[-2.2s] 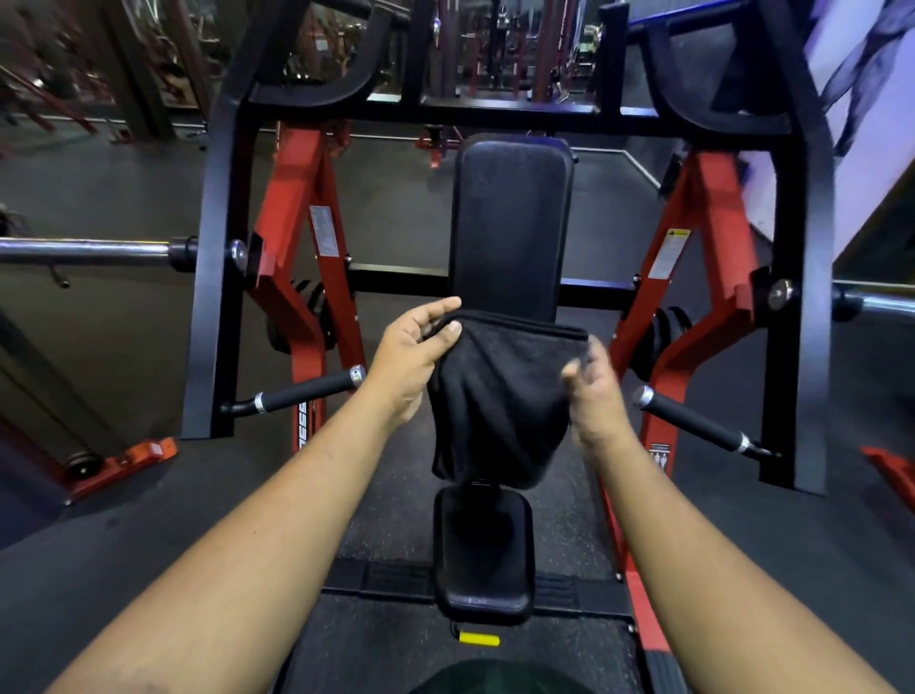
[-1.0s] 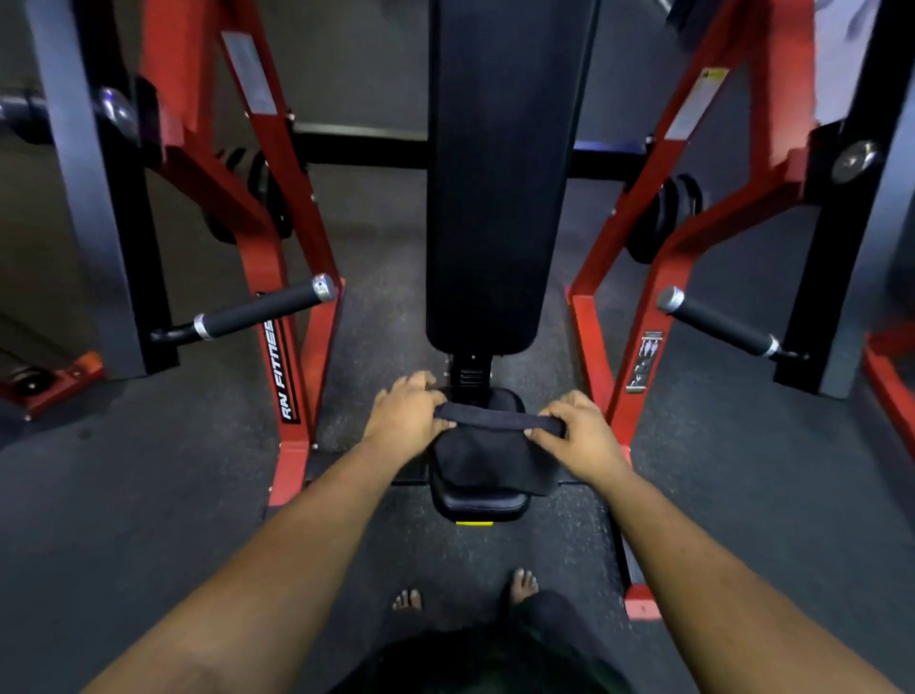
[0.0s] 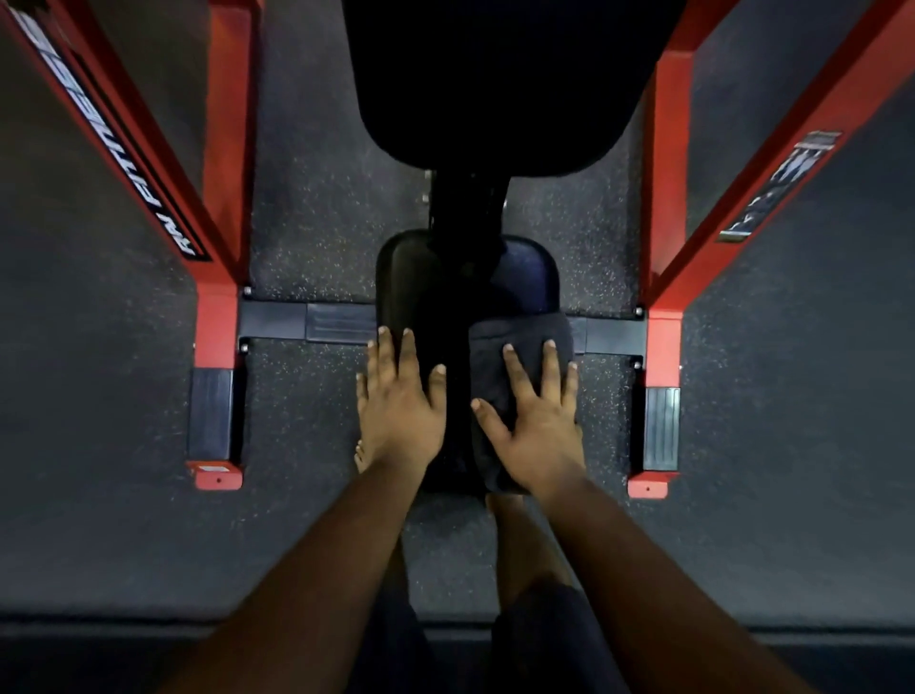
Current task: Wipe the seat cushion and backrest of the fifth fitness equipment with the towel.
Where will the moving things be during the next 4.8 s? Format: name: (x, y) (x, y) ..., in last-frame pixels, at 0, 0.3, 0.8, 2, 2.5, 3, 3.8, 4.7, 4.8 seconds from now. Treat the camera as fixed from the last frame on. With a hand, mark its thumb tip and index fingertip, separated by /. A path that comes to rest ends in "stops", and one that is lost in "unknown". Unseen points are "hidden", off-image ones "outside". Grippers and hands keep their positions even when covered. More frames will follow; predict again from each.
dark gray towel: (520, 379) (524, 358) (531, 353) (521, 333) (491, 302) (455, 268) (503, 307) (441, 308) (434, 368)
left hand: (437, 367)/(403, 333) (437, 368)/(404, 331) (437, 368)/(405, 330) (435, 366)/(403, 325) (413, 371)/(380, 336) (421, 414)/(383, 382) (423, 423)/(384, 386) (410, 469)/(380, 435) (405, 482)/(380, 444)
right hand: (474, 405)/(509, 348) (486, 349)/(521, 300) (503, 366)/(519, 318) (506, 365)/(484, 313) (442, 330)/(443, 266) (393, 270)/(392, 226) (481, 335)/(460, 286) (378, 334)/(378, 282) (380, 400)/(371, 344)

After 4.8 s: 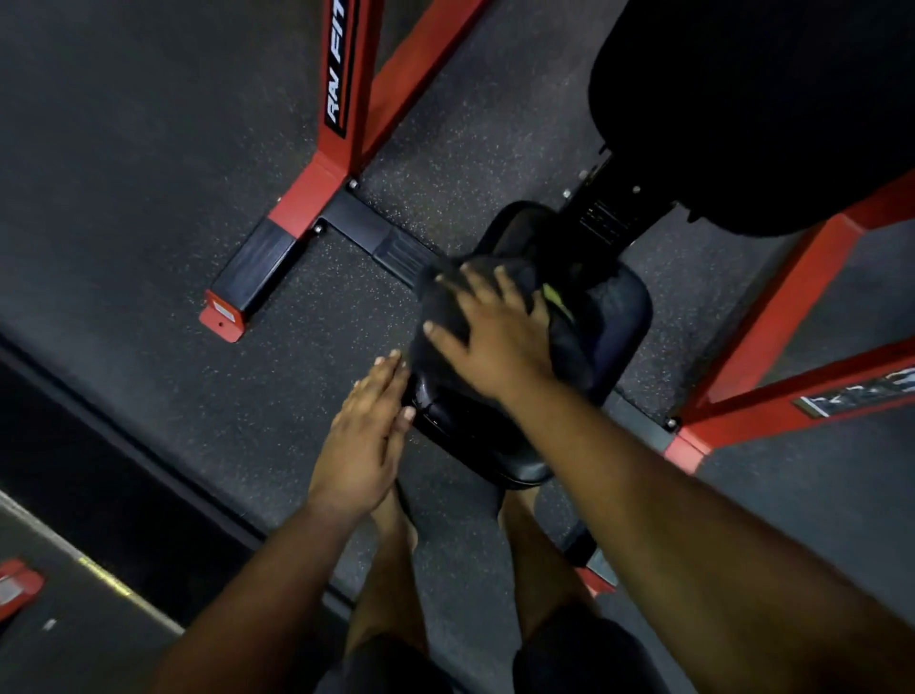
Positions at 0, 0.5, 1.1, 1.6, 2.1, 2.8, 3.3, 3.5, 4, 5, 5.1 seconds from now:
dark gray towel: (497, 329) (545, 389) (575, 387) (602, 483) hidden hidden hidden hidden hidden hidden hidden
left hand: (408, 410)/(406, 364) (402, 377)/(402, 359) (452, 385)/(458, 334) (502, 452)/(493, 351) unknown
right hand: (434, 323)/(455, 273) (486, 360)/(526, 317) (566, 363)/(605, 351) (584, 487)/(627, 428) unknown

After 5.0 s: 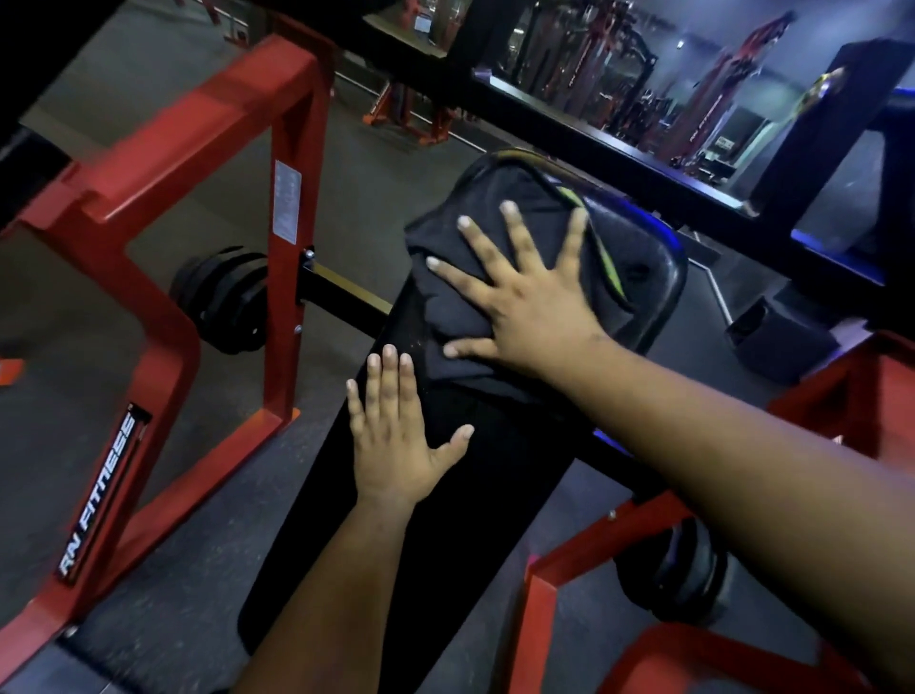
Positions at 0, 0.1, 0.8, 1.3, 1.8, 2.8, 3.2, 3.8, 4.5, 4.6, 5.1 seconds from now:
dark gray towel: (512, 279) (569, 305) (585, 323) (520, 264) (494, 358) (418, 590) (366, 474) (302, 658) (439, 639) outside outside
left hand: (465, 419)/(396, 359) (464, 420)/(396, 359) (467, 418)/(400, 356) (419, 508)/(354, 459) (395, 581)/(317, 535) (356, 668)/(281, 605) (342, 686)/(270, 633) outside outside outside outside
right hand: (451, 343)/(448, 254) (509, 372)/(512, 276) (532, 344)/(560, 267) (458, 289)/(468, 210) (465, 394)/(442, 325) (415, 636)/(360, 600) (324, 522)/(314, 453) outside/(249, 682) (436, 690)/(395, 688) outside outside

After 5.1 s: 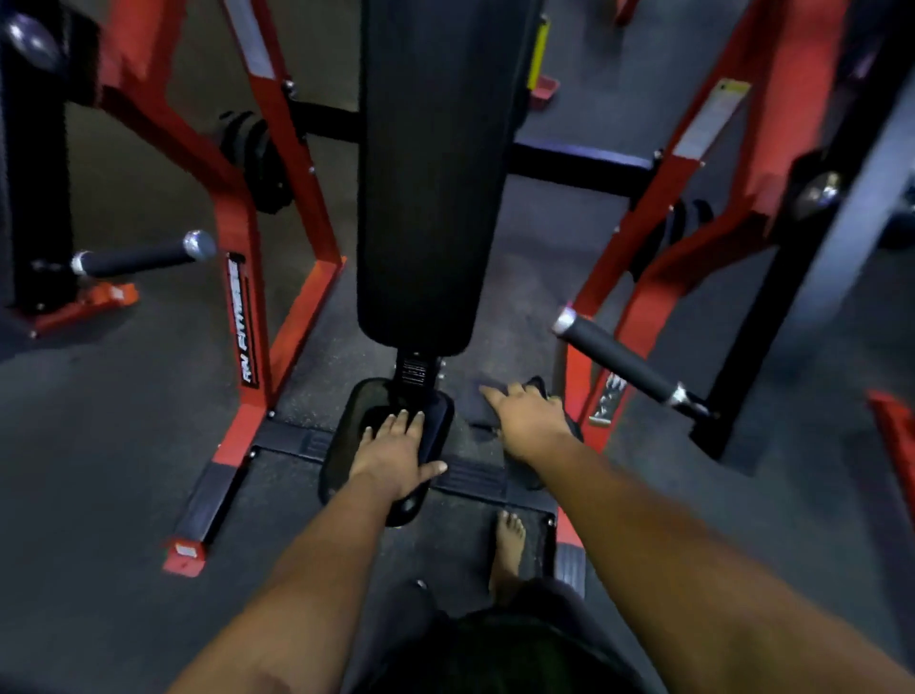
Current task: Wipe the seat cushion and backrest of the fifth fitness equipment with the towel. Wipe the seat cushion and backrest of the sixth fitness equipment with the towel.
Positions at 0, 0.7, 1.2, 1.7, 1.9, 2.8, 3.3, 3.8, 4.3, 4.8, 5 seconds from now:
dark gray towel: (518, 415) outside outside outside outside outside outside outside outside outside outside
left hand: (450, 464)/(422, 411) (884, 664)/(855, 566) outside outside outside outside outside outside outside outside outside
right hand: (505, 434)/(491, 393) outside outside outside outside outside outside outside outside outside outside

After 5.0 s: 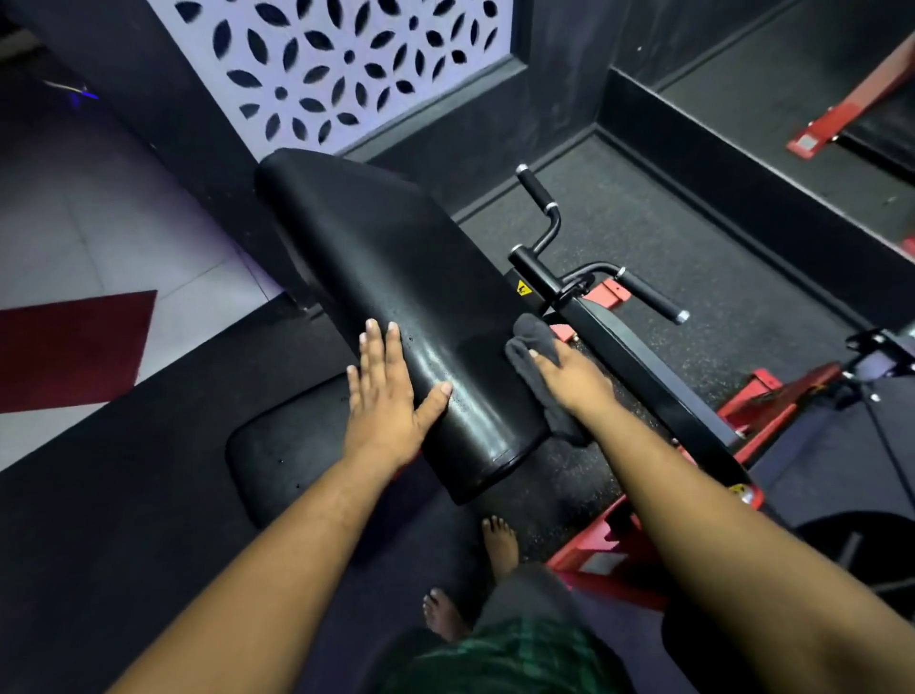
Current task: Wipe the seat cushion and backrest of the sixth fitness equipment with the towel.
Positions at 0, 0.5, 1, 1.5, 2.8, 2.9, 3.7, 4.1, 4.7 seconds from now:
dark gray towel: (543, 372) (487, 389) (395, 258) (395, 220) (454, 298) (524, 316) (547, 362) (531, 414) (498, 451)
left hand: (450, 382)/(388, 325) (395, 369)/(356, 323) (338, 284)/(312, 256) (343, 225)/(310, 202) (377, 213)/(333, 201) (400, 235)/(357, 212) (445, 372)/(434, 323) (445, 370)/(439, 323) (414, 415)/(411, 349)
right hand: (526, 353)/(533, 345) (454, 412)/(473, 354) (370, 263)/(371, 228) (364, 195)/(372, 182) (454, 302)/(453, 280) (505, 308)/(513, 294) (531, 353)/(536, 346) (526, 391)/(529, 389) (486, 431)/(512, 407)

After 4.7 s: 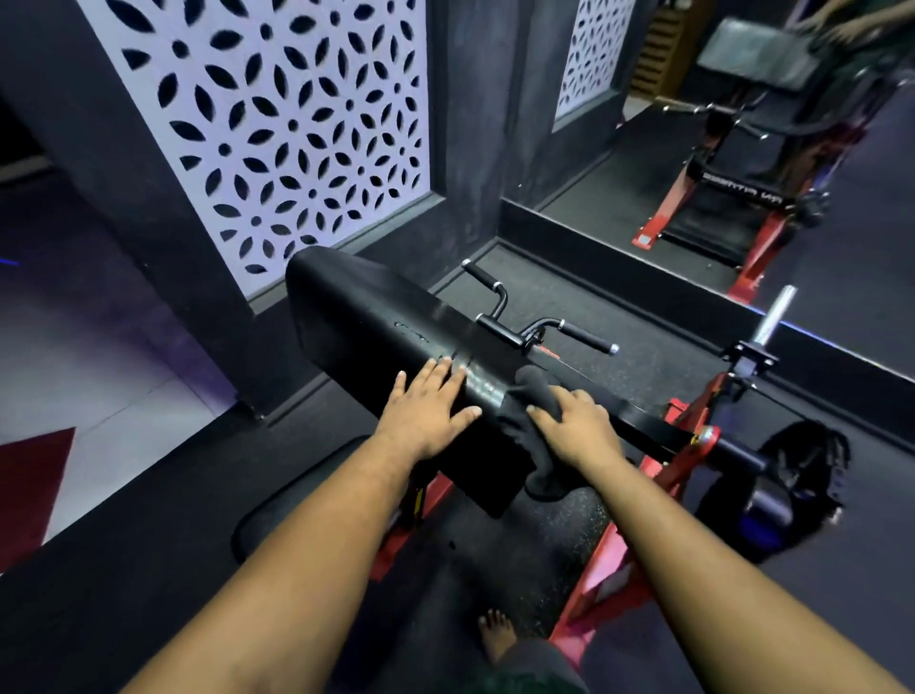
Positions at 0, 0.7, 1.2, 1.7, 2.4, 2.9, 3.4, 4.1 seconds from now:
dark gray towel: (540, 426) (345, 525) (258, 474) (243, 411) (317, 283) (411, 342) (479, 395) (444, 405)
left hand: (477, 406)/(459, 363) (229, 522)/(238, 453) (158, 454)/(183, 403) (149, 347)/(218, 310) (269, 262)/(317, 237) (327, 302)/(371, 283) (383, 347)/(426, 334) (383, 348)/(428, 339)
right hand: (532, 409)/(541, 394) (325, 511)/(350, 491) (241, 457)/(269, 448) (239, 399)/(272, 405) (304, 273)/(333, 271) (420, 319)/(447, 335) (481, 369)/(510, 401) (425, 398)/(443, 431)

